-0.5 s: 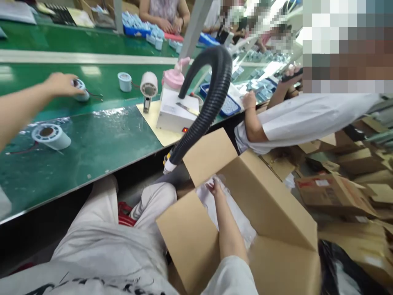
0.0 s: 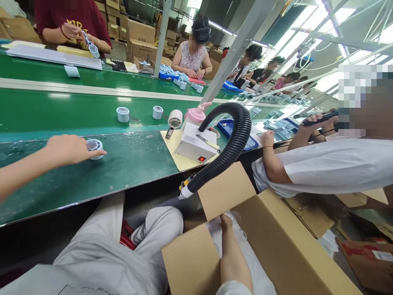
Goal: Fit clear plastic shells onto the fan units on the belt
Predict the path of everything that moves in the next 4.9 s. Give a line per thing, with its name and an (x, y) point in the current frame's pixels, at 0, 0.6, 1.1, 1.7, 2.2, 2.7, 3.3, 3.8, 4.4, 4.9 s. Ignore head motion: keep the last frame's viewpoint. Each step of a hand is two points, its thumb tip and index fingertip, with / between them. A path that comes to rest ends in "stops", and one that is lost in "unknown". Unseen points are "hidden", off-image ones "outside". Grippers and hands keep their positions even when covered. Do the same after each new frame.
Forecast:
light blue fan unit: (104, 160) (118, 176) (116, 227) (128, 228) (132, 236) (128, 236) (129, 241) (128, 245) stops
clear plastic shell: hidden (199, 236) (149, 223) (144, 231) (144, 236) (145, 238) (147, 241) (144, 246) stops

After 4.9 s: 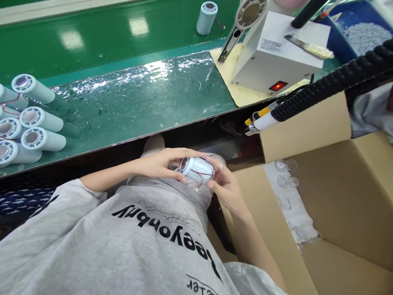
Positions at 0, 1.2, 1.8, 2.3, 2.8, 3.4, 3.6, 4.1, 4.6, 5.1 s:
light blue fan unit: (197, 170) (172, 14) stops
light blue fan unit: hidden hidden (35, 100) (148, 135) (171, 152) (177, 149) (181, 156) (188, 157) (190, 162) (192, 164)
clear plastic shell: hidden hidden hidden (194, 161) (199, 156) (194, 156) (196, 161) (202, 161) (206, 165) (207, 166)
left hand: (187, 185)/(208, 157) (156, 63)/(150, 42) (71, 104)/(47, 98) (163, 119)/(167, 133) (181, 139)/(180, 147) (187, 158)/(189, 147) (187, 171)/(193, 150) (186, 170)/(198, 145) (185, 178)/(205, 152) (184, 179)/(205, 152)

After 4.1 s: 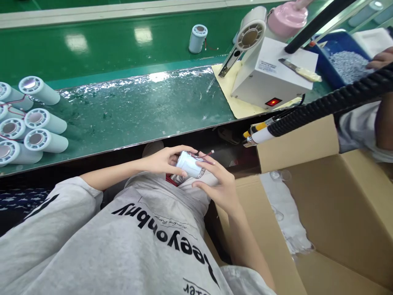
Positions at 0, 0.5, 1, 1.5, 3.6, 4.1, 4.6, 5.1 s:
light blue fan unit: (190, 165) (193, 170) (194, 172) (194, 172) (159, 35) (165, 42) stops
light blue fan unit: (45, 122) (45, 122) (45, 122) (45, 122) hidden (43, 129) (121, 134) (180, 162)
clear plastic shell: hidden hidden hidden hidden hidden hidden (215, 174) (198, 168)
left hand: (187, 177)/(200, 154) (186, 185)/(206, 160) (185, 186)/(206, 161) (184, 185)/(206, 162) (182, 51)/(173, 38) (73, 112)/(53, 122) (118, 122)/(129, 125) (186, 161)/(189, 158)
right hand: (193, 179)/(195, 166) (196, 185)/(202, 165) (205, 177)/(203, 164) (211, 162)/(195, 170) unknown

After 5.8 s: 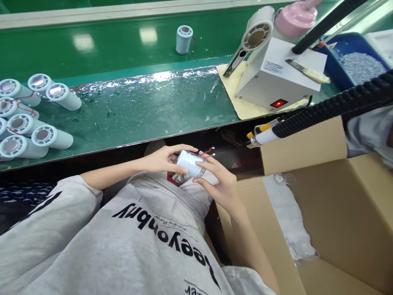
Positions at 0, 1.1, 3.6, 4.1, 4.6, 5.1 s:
light blue fan unit: (190, 164) (193, 172) (162, 38) stops
light blue fan unit: (52, 138) (52, 138) hidden (50, 143) (108, 148) (173, 166)
clear plastic shell: hidden hidden hidden hidden (250, 172) (195, 166)
left hand: (188, 174)/(200, 151) (184, 187)/(206, 161) (145, 61)/(134, 43) (68, 137)/(46, 145) (112, 135)/(125, 141) (183, 158)/(184, 164)
right hand: (192, 178)/(195, 163) (207, 171)/(201, 166) unknown

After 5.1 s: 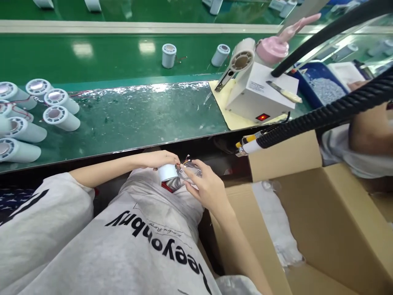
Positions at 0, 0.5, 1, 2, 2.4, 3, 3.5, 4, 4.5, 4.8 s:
light blue fan unit: (168, 172) (176, 166) (182, 171) (185, 179) (187, 180) (187, 181) (185, 177) (200, 168) (232, 159) (229, 156)
clear plastic shell: (190, 173) (190, 174) (195, 173) (198, 182) (198, 185) (198, 184) (197, 182) (210, 177) (233, 167) (229, 164)
left hand: (178, 164)/(179, 170) (182, 175)/(185, 163) (180, 184)/(192, 162) (176, 194)/(196, 170) (177, 193)/(197, 171) (177, 194)/(197, 172) (179, 190)/(193, 166) (194, 182)/(209, 157) (222, 166)/(232, 151) (218, 164)/(226, 147)
right hand: (186, 179)/(179, 166) (182, 176)/(183, 179) (192, 174)/(191, 176) (195, 186)/(195, 172) (201, 178)/(194, 173) (205, 170)/(189, 179) (191, 186)/(197, 172) (196, 181)/(208, 169) (219, 168)/(230, 162) (215, 168)/(226, 158)

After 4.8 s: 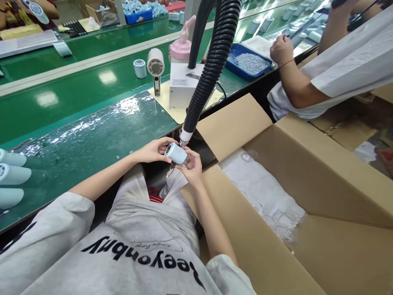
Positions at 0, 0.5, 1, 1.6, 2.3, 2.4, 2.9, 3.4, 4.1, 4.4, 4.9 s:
light blue fan unit: (176, 153) (188, 189) (184, 186) (159, 177) (160, 193) (158, 189) (160, 186) (156, 187) (157, 193) (158, 193) (158, 196)
clear plastic shell: (185, 159) (196, 202) outside hidden hidden hidden hidden hidden hidden hidden hidden
clear plastic shell: hidden hidden hidden (275, 216) (179, 178) (176, 180) (171, 185) (169, 188) (169, 192) (170, 194) (168, 197)
left hand: (173, 163)/(178, 144) (192, 183)/(188, 182) (186, 173)/(191, 181) (160, 170)/(161, 170) (169, 184)/(170, 188) (163, 184)/(166, 186) (158, 200)/(168, 176) (154, 204)/(165, 175) (152, 211)/(165, 181) (151, 211)/(164, 182) (152, 213)/(164, 185)
right hand: (174, 167)/(185, 153) (182, 201)/(194, 189) outside (273, 193)/(276, 194) (180, 187)/(169, 178) (174, 188)/(167, 186) (170, 180)/(173, 193) (162, 200)/(164, 186) (164, 195)/(167, 184) (167, 187)/(169, 184) (167, 181)/(161, 196)

